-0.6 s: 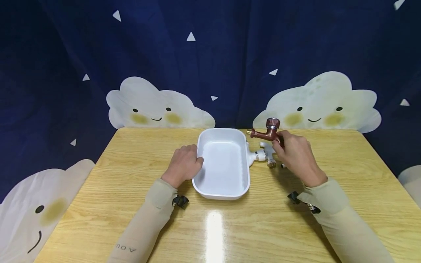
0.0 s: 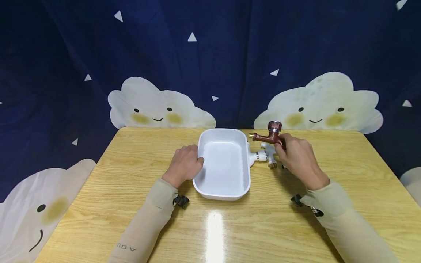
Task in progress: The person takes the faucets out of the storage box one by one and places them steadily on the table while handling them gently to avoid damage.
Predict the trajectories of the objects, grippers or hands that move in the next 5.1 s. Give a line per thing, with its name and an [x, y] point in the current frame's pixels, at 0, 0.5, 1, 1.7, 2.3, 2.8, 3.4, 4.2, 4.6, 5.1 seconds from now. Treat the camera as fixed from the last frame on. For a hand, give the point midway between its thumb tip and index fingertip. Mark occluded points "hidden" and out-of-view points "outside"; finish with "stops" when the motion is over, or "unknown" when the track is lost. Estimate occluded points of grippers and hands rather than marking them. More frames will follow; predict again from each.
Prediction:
brown faucet with brass tip: [272, 137] [275, 137] [278, 137] [281, 136] [286, 135] [290, 134] [294, 134] [299, 134] [302, 134] [311, 138]
right hand: [280, 141] [283, 141] [285, 141] [290, 140] [294, 138] [298, 138] [301, 139] [306, 141] [309, 140] [317, 145]

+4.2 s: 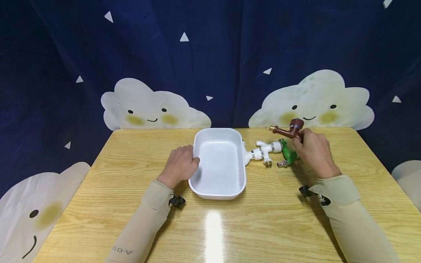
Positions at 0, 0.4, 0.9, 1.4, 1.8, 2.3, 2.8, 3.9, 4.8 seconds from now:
brown faucet with brass tip: [293, 132] [296, 131] [305, 136] [312, 139] [314, 141] [316, 145] [316, 147] [312, 151] [310, 151]
right hand: [300, 138] [303, 137] [311, 142] [318, 147] [321, 150] [322, 155] [323, 156] [317, 161] [314, 163]

